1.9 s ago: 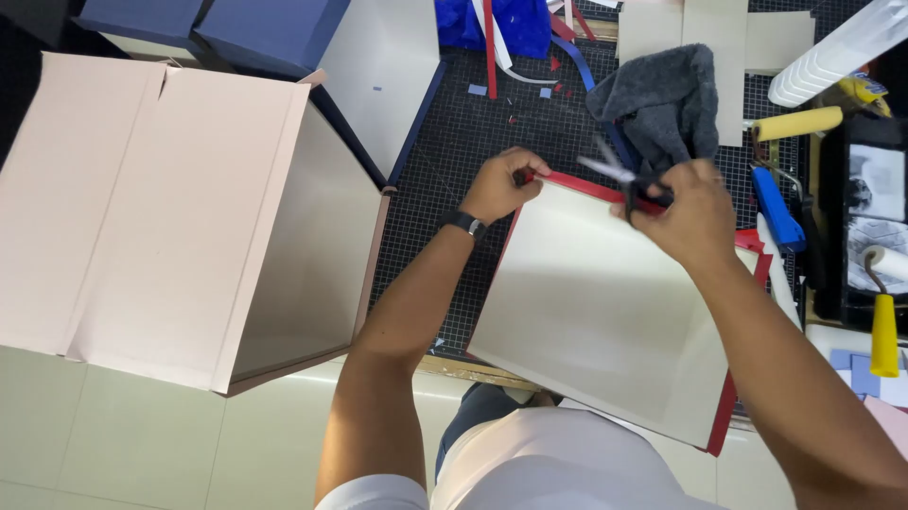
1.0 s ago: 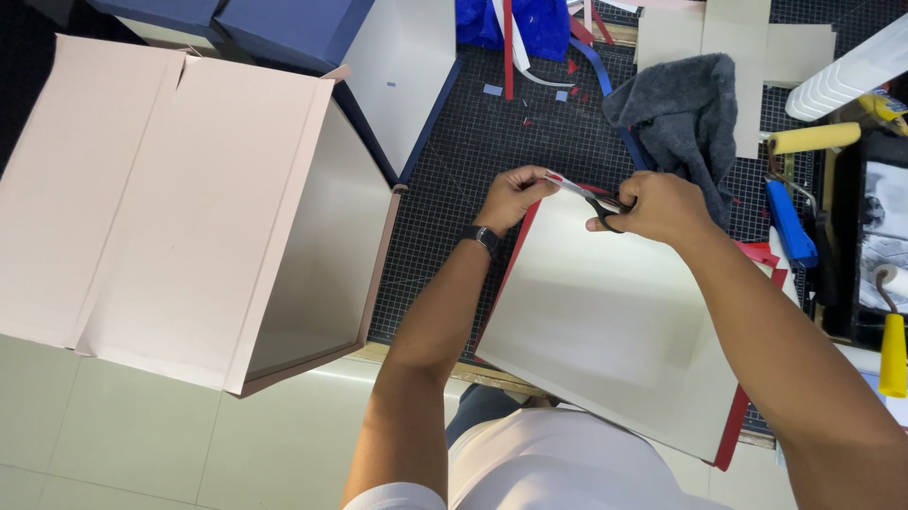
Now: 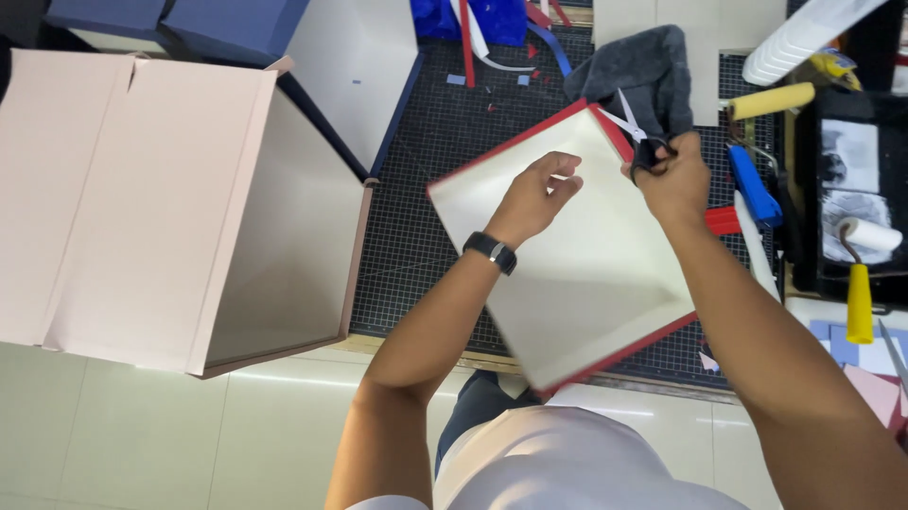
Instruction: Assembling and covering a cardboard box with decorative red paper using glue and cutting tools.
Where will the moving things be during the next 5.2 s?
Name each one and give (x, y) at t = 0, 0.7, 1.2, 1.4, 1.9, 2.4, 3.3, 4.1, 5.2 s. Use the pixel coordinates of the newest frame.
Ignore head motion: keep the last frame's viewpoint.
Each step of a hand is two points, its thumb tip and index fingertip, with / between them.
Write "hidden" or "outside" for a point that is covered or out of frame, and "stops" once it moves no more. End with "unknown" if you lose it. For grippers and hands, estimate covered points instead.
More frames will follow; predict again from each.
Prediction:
red-covered cardboard box with white interior: (567, 248) (543, 210) (554, 222) (558, 226) (557, 230) (554, 235) (546, 231) (569, 269) outside
small black-handled scissors: (638, 136) (713, 335) (677, 319) (680, 315) (680, 306) (676, 305) (662, 303) (715, 298) hidden
left hand: (576, 180)/(579, 162) (629, 304)/(635, 295) (643, 316)/(646, 309) (648, 313)/(654, 306) (653, 311)/(661, 303) (649, 314)/(653, 308) (636, 313)/(635, 306) (617, 334)/(614, 299) (872, 447)/(886, 462)
right hand: (628, 168)/(663, 151) (693, 364)/(724, 352) (686, 364)/(723, 335) (685, 354)/(733, 332) (678, 345)/(736, 328) (678, 344)/(732, 324) (669, 333)/(705, 328) (724, 327)/(717, 317) outside

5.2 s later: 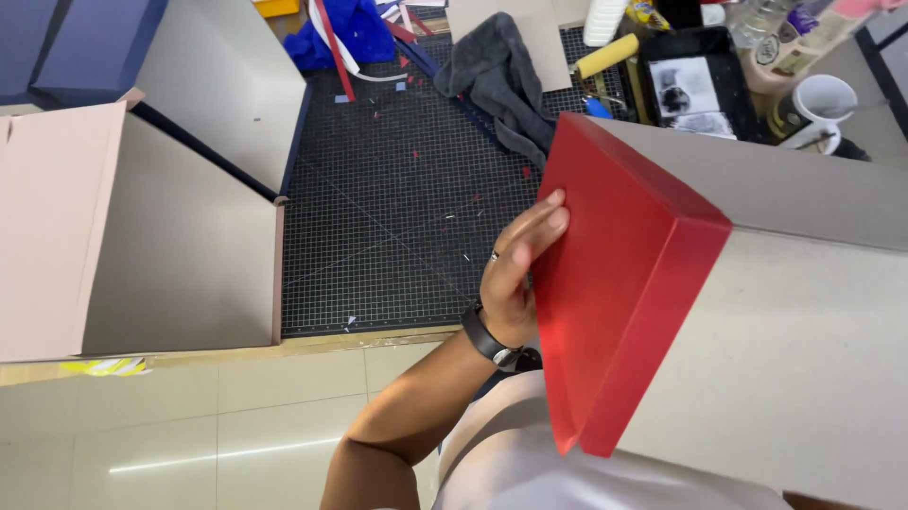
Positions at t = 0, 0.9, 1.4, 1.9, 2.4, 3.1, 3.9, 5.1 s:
red-covered cardboard box with white interior: (695, 305) (489, 245) (454, 233) (456, 233) (456, 229) (453, 231) (452, 234) (446, 228)
thin brown glue brush: (764, 167) (764, 167) (777, 156) (775, 168) (730, 100) (733, 89) (640, 149) (617, 144)
left hand: (579, 262)/(522, 244) (381, 252)/(352, 204) (363, 231)/(323, 194) (552, 152)/(537, 126) (562, 156)/(545, 135) (559, 159)/(545, 138) (555, 158)/(538, 142) (546, 154)/(533, 126)
right hand: (737, 204)/(742, 202) (579, 277)/(592, 277) (807, 158)/(826, 162) (799, 147)/(804, 155) (731, 83)/(730, 95) (739, 66)/(734, 82) (613, 119)/(608, 131) (592, 116)/(582, 125)

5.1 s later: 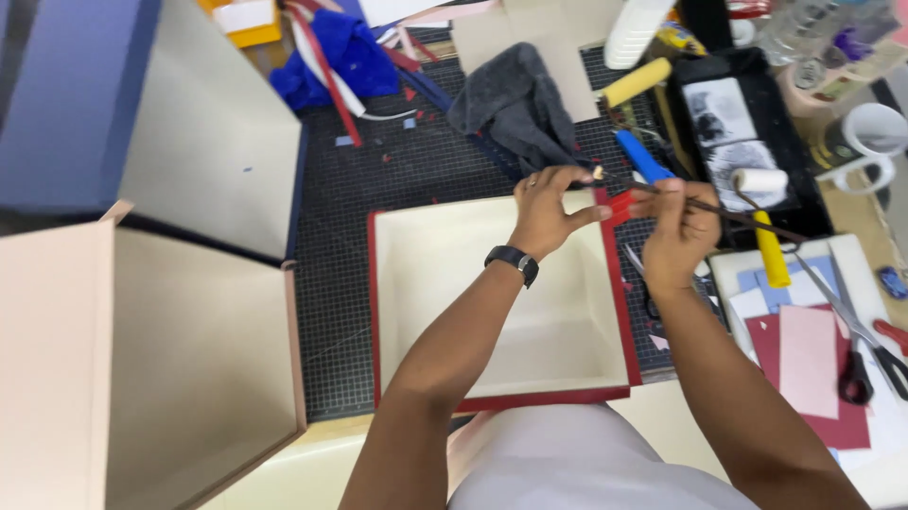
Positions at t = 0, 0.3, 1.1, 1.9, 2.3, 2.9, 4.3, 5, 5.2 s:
red-covered cardboard box with white interior: (497, 297) (485, 300) (486, 284) (487, 279) (488, 279) (495, 280) (490, 282) (489, 282) (496, 276)
thin brown glue brush: (695, 204) (592, 207) (416, 192) (408, 190) (429, 181) (717, 239) (631, 251) stops
left hand: (609, 213)/(590, 180) (417, 224)/(391, 167) (381, 221)/(350, 172) (380, 220)/(349, 170) (381, 221)/(348, 169) (478, 134)/(477, 105) (369, 189)/(316, 139) (387, 104)/(348, 69) (503, 135)/(486, 62)
right hand: (678, 183)/(662, 190) (560, 190)/(555, 200) (391, 186)/(397, 196) (381, 185)/(388, 195) (407, 174)/(408, 179) (708, 216)/(704, 210) (594, 245)/(614, 221) (597, 243)/(616, 220) (602, 243)/(618, 221)

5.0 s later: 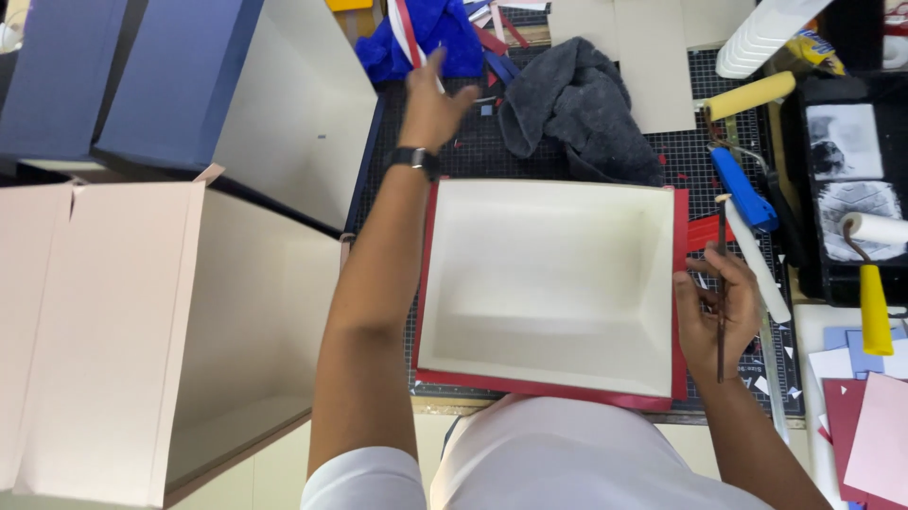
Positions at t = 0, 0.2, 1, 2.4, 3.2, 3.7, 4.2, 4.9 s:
thin brown glue brush: (721, 289) (724, 288) (867, 278) (866, 300) stops
dark gray cloth: (576, 108) (594, 113) (547, 80) (497, 94) stops
left hand: (474, 89)/(440, 47) (588, 135)/(585, 53) (508, 59)/(511, 68) (694, 150)/(720, 144) (672, 180)/(665, 181) (680, 189)/(679, 191) (671, 191)/(661, 192) (646, 170)/(657, 156)
right hand: (680, 275)/(709, 253) (687, 275)/(711, 256) (852, 253)/(844, 247) (716, 248)/(727, 231) (670, 265)/(680, 256) stops

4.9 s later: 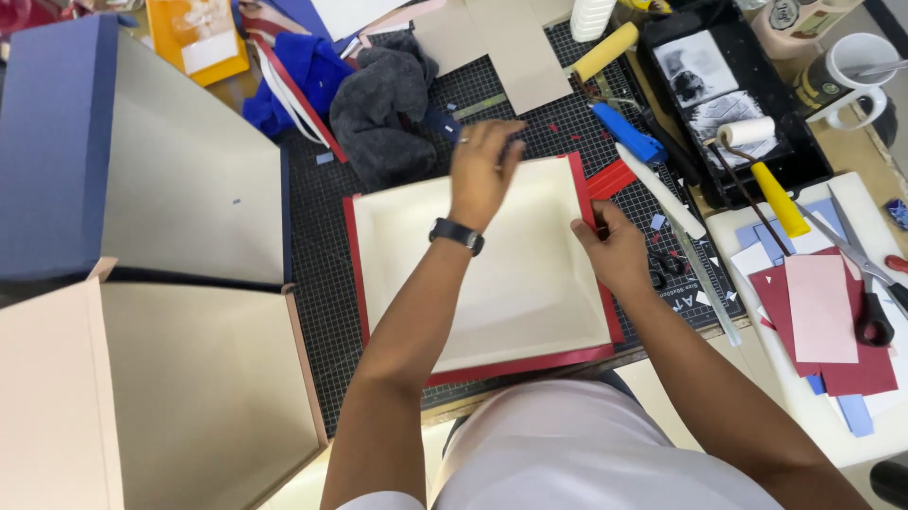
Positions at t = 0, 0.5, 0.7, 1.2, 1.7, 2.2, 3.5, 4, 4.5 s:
red-covered cardboard box with white interior: (482, 269) (448, 282) (447, 283) (450, 297) (448, 292) (447, 287) (444, 288) (438, 292) (446, 301)
red plastic scraper: (610, 180) (610, 180) (610, 180) (610, 180) (590, 192) (629, 231) (575, 273) (584, 253) (593, 231)
left hand: (520, 142)/(524, 127) (577, 203)/(588, 194) (589, 229)/(607, 218) (591, 267)/(618, 238) (585, 269)/(593, 213) (601, 265)/(588, 204) (581, 264)/(576, 199) (561, 262)/(568, 198) (491, 210)/(528, 174)
right hand: (575, 223)/(582, 209) (547, 292)/(568, 273) (600, 277)/(604, 261) (617, 227)/(614, 218) (596, 191)/(589, 174) (622, 244)/(611, 216) (587, 264)/(573, 265) (576, 272)/(568, 272) (587, 240)/(575, 203)

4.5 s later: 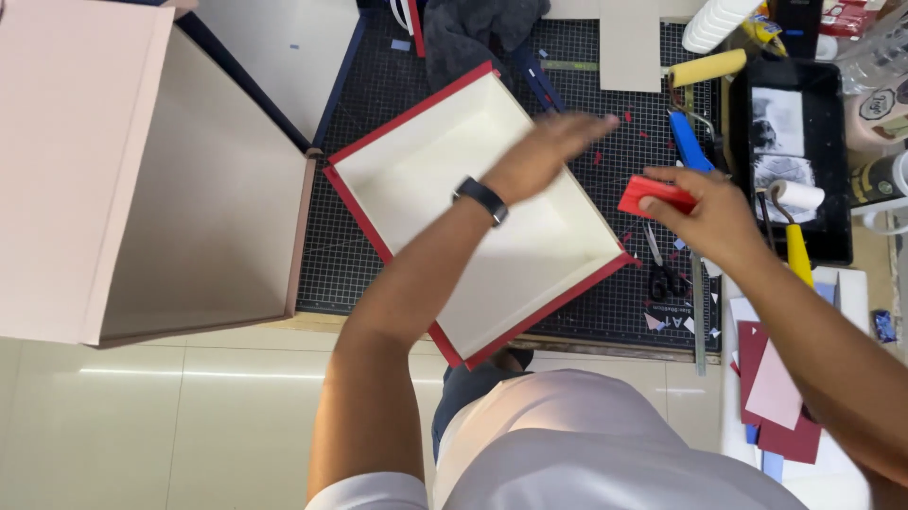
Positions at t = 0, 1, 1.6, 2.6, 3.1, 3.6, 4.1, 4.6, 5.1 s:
red-covered cardboard box with white interior: (478, 215) (468, 239) (466, 225) (422, 169) (418, 175) (427, 167) (433, 159) (423, 161) (426, 160)
red plastic scraper: (655, 197) (588, 90) (558, 83) (625, 151) stops
small blue cutter: hidden hidden hidden hidden hidden hidden (690, 108) (661, 125) (630, 143)
left hand: (559, 147)/(618, 121) (537, 96)/(540, 96) (556, 133)/(529, 110) (579, 166)/(561, 140) (566, 165)/(561, 147) (571, 163)/(563, 143) (583, 166)/(568, 147) stops
right hand: (644, 205)/(645, 169) (581, 105)/(591, 85) (550, 95)/(553, 84) (708, 92)/(722, 78) (806, 53)/(802, 28) unknown

